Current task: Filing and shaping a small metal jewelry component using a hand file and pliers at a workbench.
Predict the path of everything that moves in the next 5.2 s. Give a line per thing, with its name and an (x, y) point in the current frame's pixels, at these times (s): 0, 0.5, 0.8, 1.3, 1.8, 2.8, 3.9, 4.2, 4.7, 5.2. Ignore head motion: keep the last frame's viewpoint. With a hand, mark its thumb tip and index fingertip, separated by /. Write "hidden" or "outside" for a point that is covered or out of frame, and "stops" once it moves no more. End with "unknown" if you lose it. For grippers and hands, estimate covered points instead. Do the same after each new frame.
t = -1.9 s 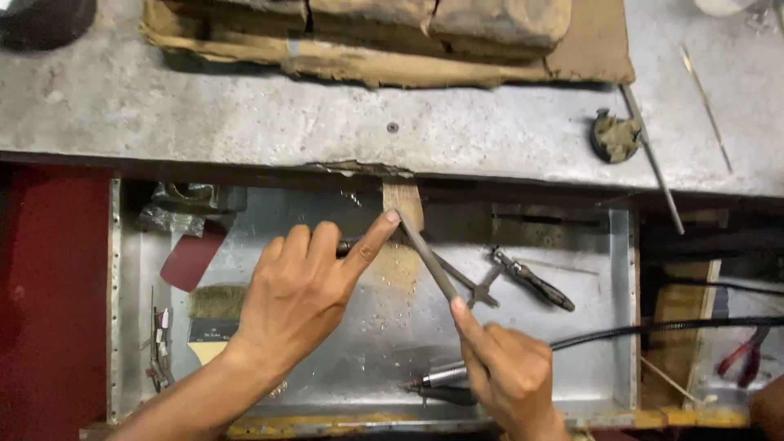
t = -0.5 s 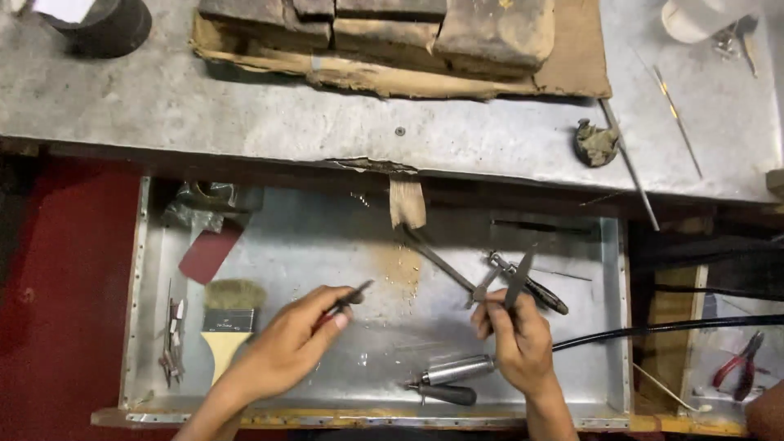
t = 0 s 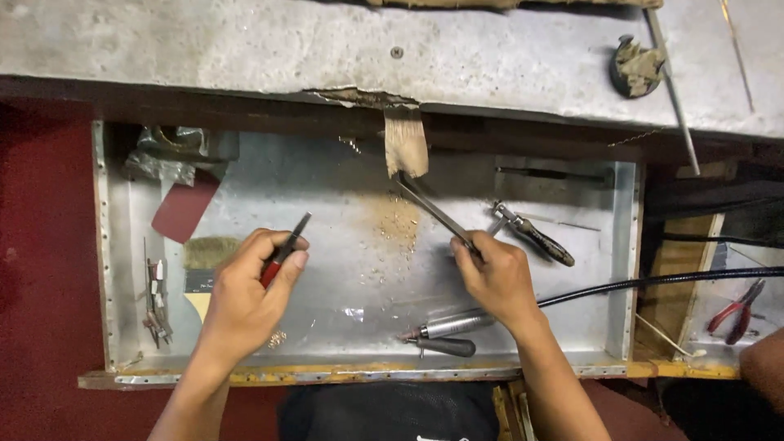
steel hand file: (451, 225) (395, 213) (412, 227) (437, 259) (468, 292) (490, 303) stops
red-handled pliers: (281, 255) (257, 266) (275, 279) (395, 319) (379, 316) (379, 323) stops
left hand: (302, 255)/(305, 246) (279, 256)/(283, 251) (299, 274)/(299, 267) (409, 313)/(417, 299) (412, 314)/(406, 302) (423, 317)/(410, 306) (419, 317)/(401, 296) stops
right hand: (455, 247)/(457, 245) (419, 233)/(422, 226) (420, 251)/(426, 245) (430, 304)/(427, 315) (423, 316)/(424, 300) (430, 320)/(434, 310) stops

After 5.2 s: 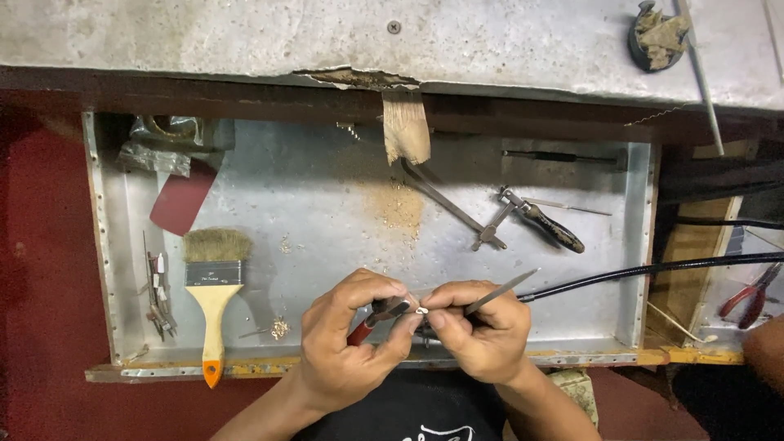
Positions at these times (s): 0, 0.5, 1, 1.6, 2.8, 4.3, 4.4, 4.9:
steel hand file: (492, 295) (517, 279) (510, 266) (449, 218) (443, 212) (439, 207) (425, 193) (441, 206)
red-handled pliers: (374, 318) (382, 321) (387, 322) (341, 186) stops
small metal jewelry piece: (421, 310) (442, 294) (440, 287) (408, 160) hidden hidden hidden hidden
left hand: (419, 314)/(400, 290) (384, 338)/(419, 270) (373, 343)/(423, 277) (335, 194)/(397, 156) (315, 181)/(401, 153) (316, 190)/(400, 155) (318, 190)/(400, 153) (321, 180)/(396, 160)
right hand: (432, 314)/(431, 299) (451, 294)/(449, 287) (451, 288)/(449, 279) (454, 260)/(459, 215) (453, 251)/(455, 213) (451, 253)/(456, 215) (442, 247)/(449, 208) (461, 248)/(454, 209)

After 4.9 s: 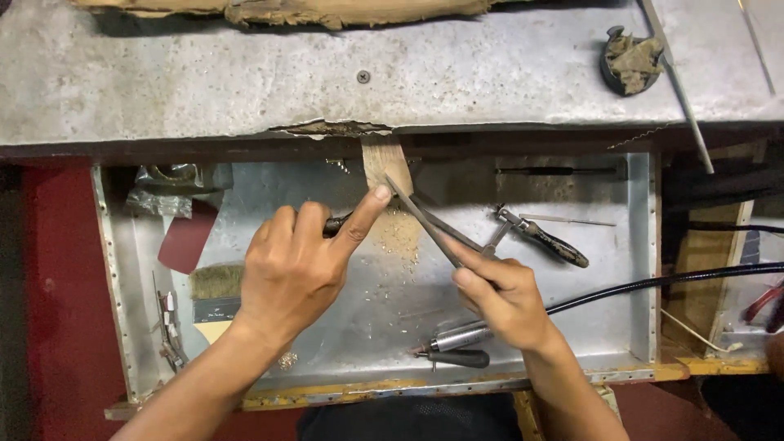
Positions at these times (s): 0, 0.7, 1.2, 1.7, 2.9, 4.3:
steel hand file: (434, 234) (457, 275) (473, 247) (441, 241) (439, 249) (442, 237)
red-handled pliers: (333, 225) (380, 332) (381, 325) (334, 227) (338, 227) (344, 238)
small metal jewelry piece: hidden (437, 297) (443, 292) (396, 196) hidden (397, 197)
left hand: (310, 220)/(380, 198) (379, 351)/(431, 293) (372, 344)/(427, 280) (334, 236)/(383, 195) (316, 223)/(388, 196) (362, 252)/(386, 193)
right hand: (456, 276)/(446, 237) (445, 305)/(442, 288) (448, 293)/(444, 278) (457, 280)/(452, 238) (453, 292)/(453, 254) (456, 277)/(451, 234)

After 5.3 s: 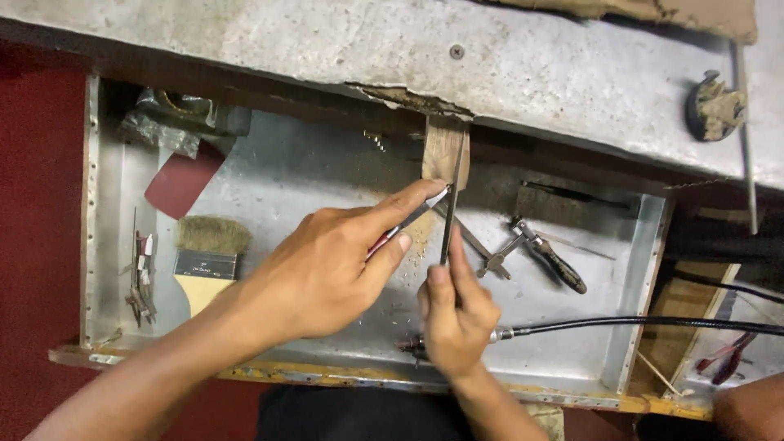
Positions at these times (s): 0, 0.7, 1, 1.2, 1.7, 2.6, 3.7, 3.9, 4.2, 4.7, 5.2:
steel hand file: (450, 223) (511, 260) (523, 259) (499, 226) (476, 244) (456, 204) (458, 217) (468, 230) (456, 210) (475, 245) (459, 213)
red-handled pliers: (391, 234) (399, 310) (410, 312) (404, 282) (390, 209) stops
small metal jewelry piece: (448, 187) (475, 284) (476, 288) (444, 240) (461, 188) (456, 190) stops
left hand: (404, 242)/(445, 177) (394, 322)/(452, 282) (396, 326)/(463, 282) (392, 273)/(443, 226) (368, 203)/(455, 173) (370, 201)/(452, 174) (370, 196)/(448, 188) stops
right hand: (436, 275)/(457, 238) (473, 288)/(476, 271) (475, 291)/(478, 277) (488, 275)/(500, 241) (482, 290)/(494, 257) (465, 257)/(478, 228) (470, 272)/(481, 235) (475, 275)/(486, 241) (467, 268)/(479, 229) (481, 288)/(493, 255) (467, 267)/(482, 231)

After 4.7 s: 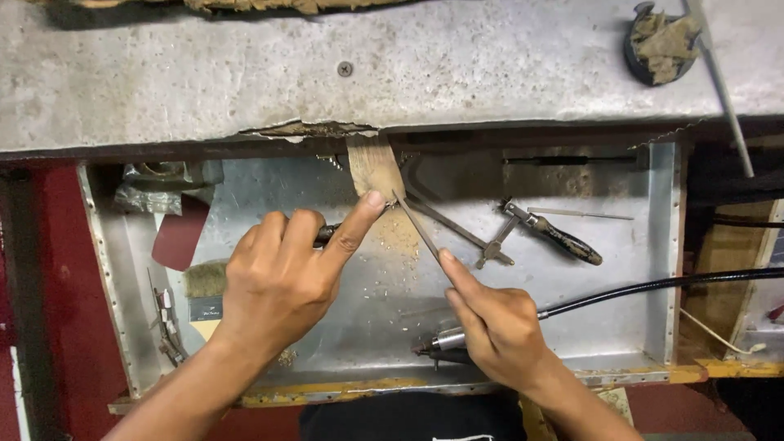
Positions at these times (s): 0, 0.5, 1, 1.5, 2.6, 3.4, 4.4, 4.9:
steel hand file: (431, 247) (404, 220) (415, 226) (416, 227) (404, 218) (468, 251) (446, 230) (421, 237)
red-handled pliers: (327, 234) (325, 235) (323, 236) (322, 235) (323, 235) (360, 339) (331, 247) (327, 232)
small metal jewelry piece: (393, 203) (388, 205) (387, 203) (387, 201) (386, 202) (420, 288) (395, 207) (389, 204)
left hand: (305, 227)/(374, 200) (301, 228)/(373, 201) (301, 230)/(373, 199) (305, 232)/(372, 199) (297, 227)/(371, 199) (369, 352)/(408, 282) (343, 262)/(372, 216) (317, 224)/(375, 204)
right hand: (449, 290)/(448, 256) (428, 271)/(426, 236) (438, 270)/(435, 236) (437, 275)/(438, 240) (431, 269)/(426, 234) (438, 294)/(451, 259) (454, 280)/(466, 231) (436, 280)/(437, 245)

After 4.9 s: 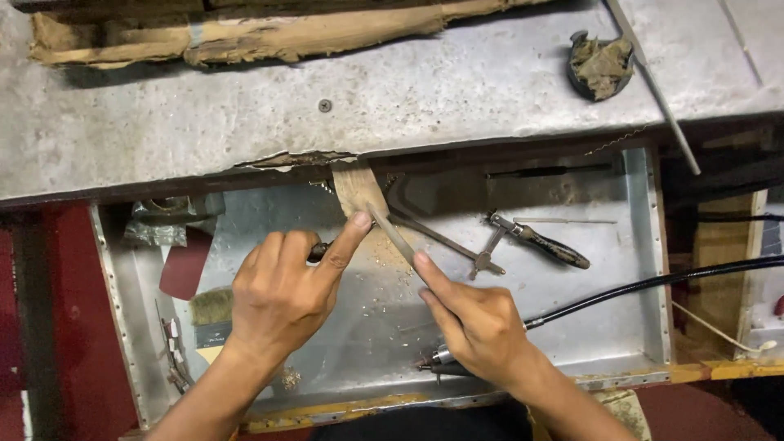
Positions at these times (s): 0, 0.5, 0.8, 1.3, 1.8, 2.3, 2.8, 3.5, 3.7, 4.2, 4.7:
steel hand file: (407, 251) (384, 223) (386, 236) (390, 233) (417, 259) (387, 230) (450, 277) (475, 277) (472, 266) (415, 256) (392, 256)
red-handled pliers: (318, 251) (319, 251) (318, 254) (318, 253) (320, 251) (316, 254) (349, 361) (357, 358) (354, 358) (292, 259) (286, 249)
small metal jewelry piece: (375, 222) (373, 224) (374, 223) (376, 223) (378, 222) (394, 268) (414, 323) (419, 311) (423, 312) (350, 217) (349, 215)
left hand: (309, 244)/(360, 222) (305, 238)/(360, 221) (306, 241)/(359, 224) (304, 248)/(359, 222) (301, 244)/(361, 220) (301, 247)/(358, 221) (362, 379)/(403, 315) (348, 379)/(413, 309) (359, 370)/(407, 309) (312, 273)/(324, 221) (286, 243)/(331, 212)
right hand: (425, 292)/(421, 257) (413, 265)/(404, 234) (411, 276)/(406, 247) (410, 273)/(407, 242) (428, 287)/(427, 257) (412, 271)/(408, 242) (436, 314)/(424, 293) (426, 318)/(428, 300) (427, 314)/(429, 288) (432, 299)/(436, 256) (417, 300)/(410, 263)

